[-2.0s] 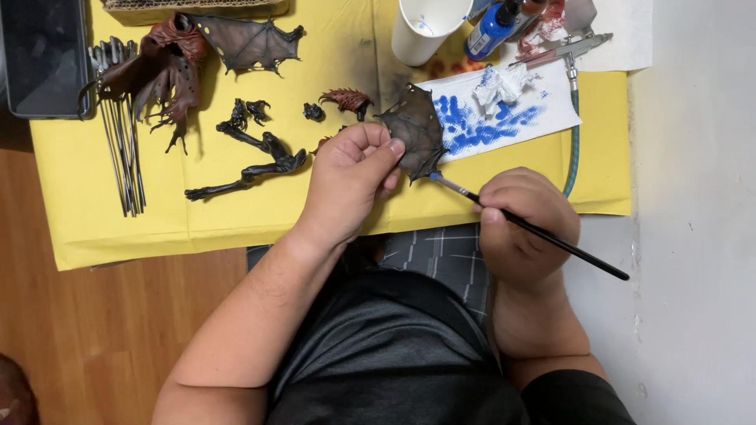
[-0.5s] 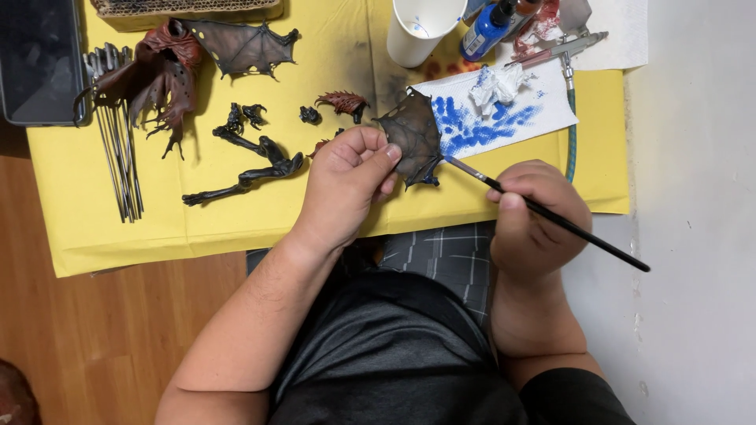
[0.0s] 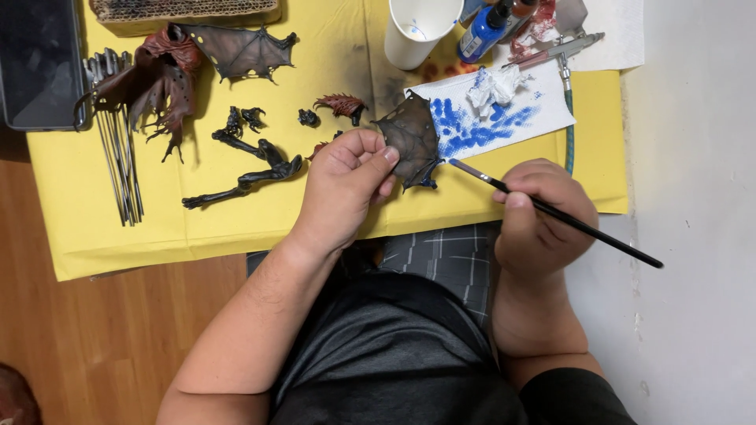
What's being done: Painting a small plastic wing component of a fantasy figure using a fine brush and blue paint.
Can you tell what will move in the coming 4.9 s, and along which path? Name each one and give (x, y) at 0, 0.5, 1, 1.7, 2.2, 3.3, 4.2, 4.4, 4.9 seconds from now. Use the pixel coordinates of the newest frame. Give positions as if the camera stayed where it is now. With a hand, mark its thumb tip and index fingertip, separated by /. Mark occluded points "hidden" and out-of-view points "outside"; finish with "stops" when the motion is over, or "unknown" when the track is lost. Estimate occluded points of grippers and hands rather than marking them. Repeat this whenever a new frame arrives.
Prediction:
black-handled fine paintbrush: (555, 213) (547, 213) (545, 212) (545, 213) (555, 213) (548, 232) (533, 240) (549, 219) (535, 217)
right hand: (514, 185)/(511, 188) (503, 185)/(500, 191) (501, 184)/(499, 187) (504, 184)/(499, 187) (513, 186)/(509, 189) (506, 213)/(502, 212) (491, 216)/(488, 218) (515, 196)/(514, 193) (500, 187)/(497, 190)

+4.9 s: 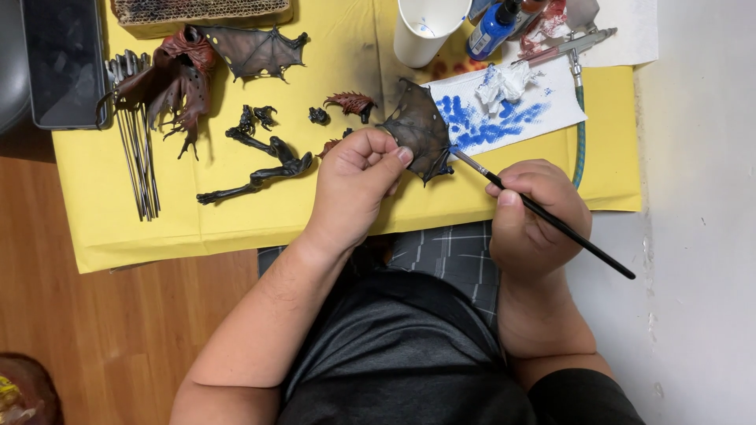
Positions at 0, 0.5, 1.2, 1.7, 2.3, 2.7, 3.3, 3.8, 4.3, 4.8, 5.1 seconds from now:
black-handled fine paintbrush: (542, 213) (540, 215) (530, 220) (528, 222) (527, 233) (518, 233) (531, 241) (547, 211) (554, 201) (549, 199) (555, 211)
right hand: (507, 182)/(504, 185) (506, 184)/(500, 185) (493, 190)/(488, 193) (488, 195)/(486, 197) (486, 205)/(482, 205) (481, 206)/(476, 205) (487, 213)/(485, 215) (512, 179)/(505, 184) (520, 173)/(514, 174) (514, 170)/(505, 174) (514, 181)/(508, 186)

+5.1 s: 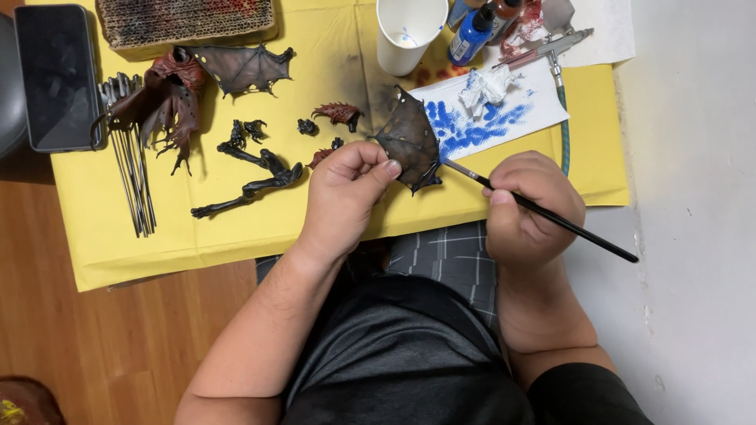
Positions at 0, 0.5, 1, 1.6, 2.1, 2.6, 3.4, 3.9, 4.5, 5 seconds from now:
dark plastic bat-like wing: (409, 137) (399, 137) (409, 140) (409, 155) (410, 154) (409, 156) (426, 169) (427, 171) (427, 171) (422, 165)
black-handled fine paintbrush: (539, 209) (556, 198) (554, 205) (560, 192) (549, 189) (548, 201) (579, 169) (580, 171) (583, 176) (588, 194)
left hand: (394, 163)/(389, 163) (391, 165)/(380, 164) (400, 167)/(390, 164) (388, 165)/(390, 165) (390, 166)/(392, 163) (389, 166)/(391, 164) (399, 177)/(390, 185) (401, 177)/(392, 188) (395, 180)/(394, 186) (393, 177)/(388, 183)
right hand: (497, 181)/(493, 187) (531, 178)/(526, 170) (560, 199)/(541, 175) (522, 169)/(520, 172) (515, 165)/(509, 167) (508, 176)/(500, 179) (536, 145)/(534, 149) (533, 144)/(530, 151) (535, 153)/(530, 157) (539, 176)/(534, 180)

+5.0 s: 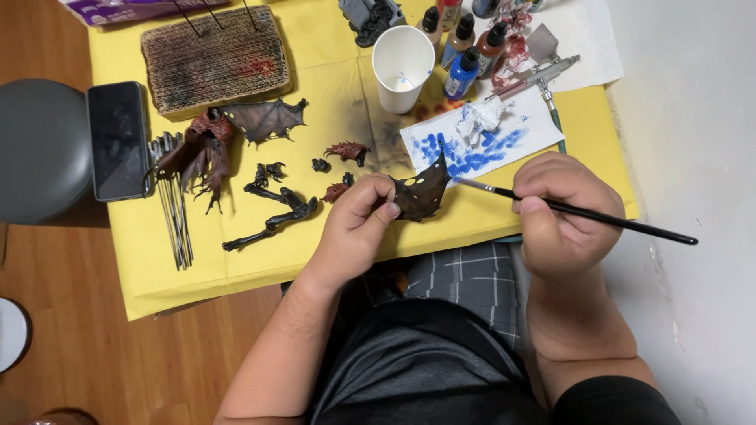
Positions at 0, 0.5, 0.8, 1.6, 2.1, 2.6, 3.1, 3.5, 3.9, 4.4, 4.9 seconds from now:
dark plastic bat-like wing: (422, 192) (422, 186) (420, 194) (419, 195) (418, 192) (415, 190) (413, 181) (414, 181) (414, 182) (411, 178) (405, 169)
black-handled fine paintbrush: (573, 210) (561, 206) (503, 207) (518, 208) (499, 208) (520, 218) (539, 223) (496, 211) (505, 213) (512, 221) (532, 229)
left hand: (395, 205)/(391, 210) (400, 205)/(398, 204) (402, 207)/(398, 205) (398, 205)/(398, 204) (397, 203)/(398, 197) (393, 199)/(394, 192) (390, 195)/(389, 190) (394, 192)/(392, 185) (395, 192)/(392, 185) (393, 191)/(390, 183) (385, 188)/(384, 178)
right hand: (526, 197)/(522, 200) (520, 188)/(516, 185) (462, 188)/(461, 191) (467, 188)/(467, 194) (458, 190)/(456, 197) (469, 199)/(468, 205) (490, 204)/(486, 205) (460, 190)/(452, 197) (464, 191)/(458, 200) (469, 200)/(463, 209) (482, 212)/(476, 216)

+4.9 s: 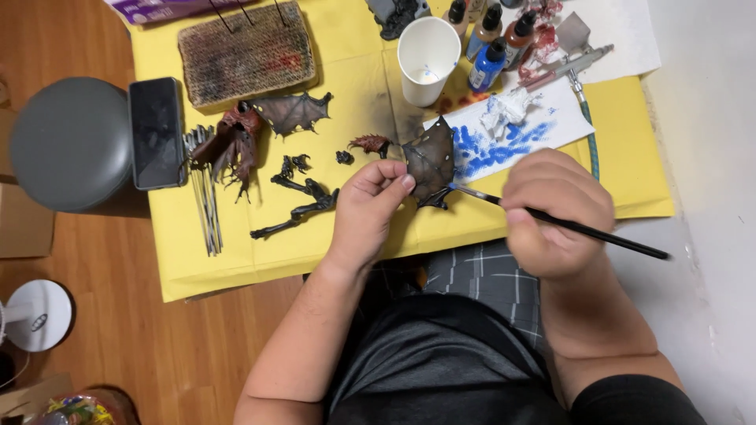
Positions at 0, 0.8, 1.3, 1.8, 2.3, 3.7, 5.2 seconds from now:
dark plastic bat-like wing: (429, 162) (407, 151) (399, 156) (398, 157) (399, 156) (400, 157) (430, 155)
black-handled fine paintbrush: (559, 221) (545, 209) (513, 194) (510, 203) (497, 214) (520, 186) (505, 169)
left hand: (409, 180)/(408, 170) (422, 181)/(410, 182) (427, 184)/(410, 184) (426, 183)/(410, 183) (428, 185)/(411, 184) (425, 184)/(407, 184) (445, 174)/(436, 179)
right hand: (508, 203)/(502, 207) (513, 186)/(508, 190) (483, 173)/(481, 177) (476, 180)/(474, 183) (460, 193)/(458, 194) (495, 163)/(489, 166) (450, 180)/(496, 157)

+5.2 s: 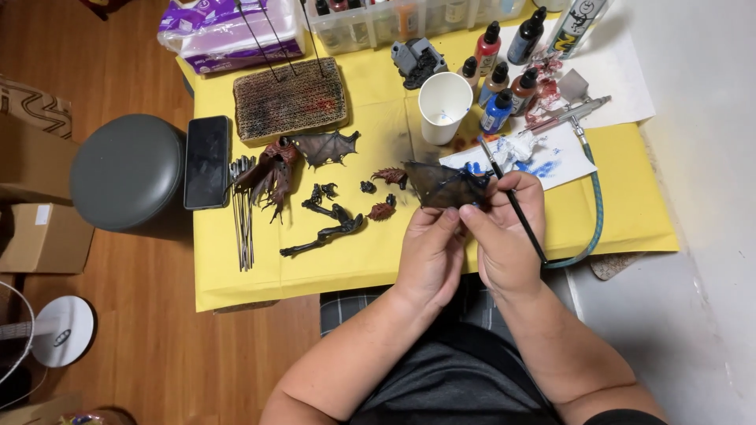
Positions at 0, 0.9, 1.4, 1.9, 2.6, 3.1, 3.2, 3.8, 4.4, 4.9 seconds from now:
dark plastic bat-like wing: (445, 185) (441, 191) (428, 186) (429, 188) (429, 190) (428, 186) stops
black-handled fine paintbrush: (513, 199) (545, 204) (542, 212) (524, 202) (524, 203) (535, 214) (529, 211) (528, 213) (525, 219) (536, 227)
left hand: (459, 203)/(451, 206) (424, 202)/(425, 195) (413, 192)/(409, 199) (416, 195)/(412, 205) (418, 196)/(412, 209) (415, 195)/(411, 208) (416, 194)/(412, 207) (416, 193)/(412, 204) stops
right hand: (463, 208)/(504, 188) (506, 197)/(540, 177) (510, 199)/(516, 195) (493, 189)/(490, 190) (493, 191)/(490, 190) (500, 200)/(499, 203) (495, 196)/(494, 198) (495, 199)/(495, 201) (493, 204)/(494, 207) (504, 212)/(501, 219)

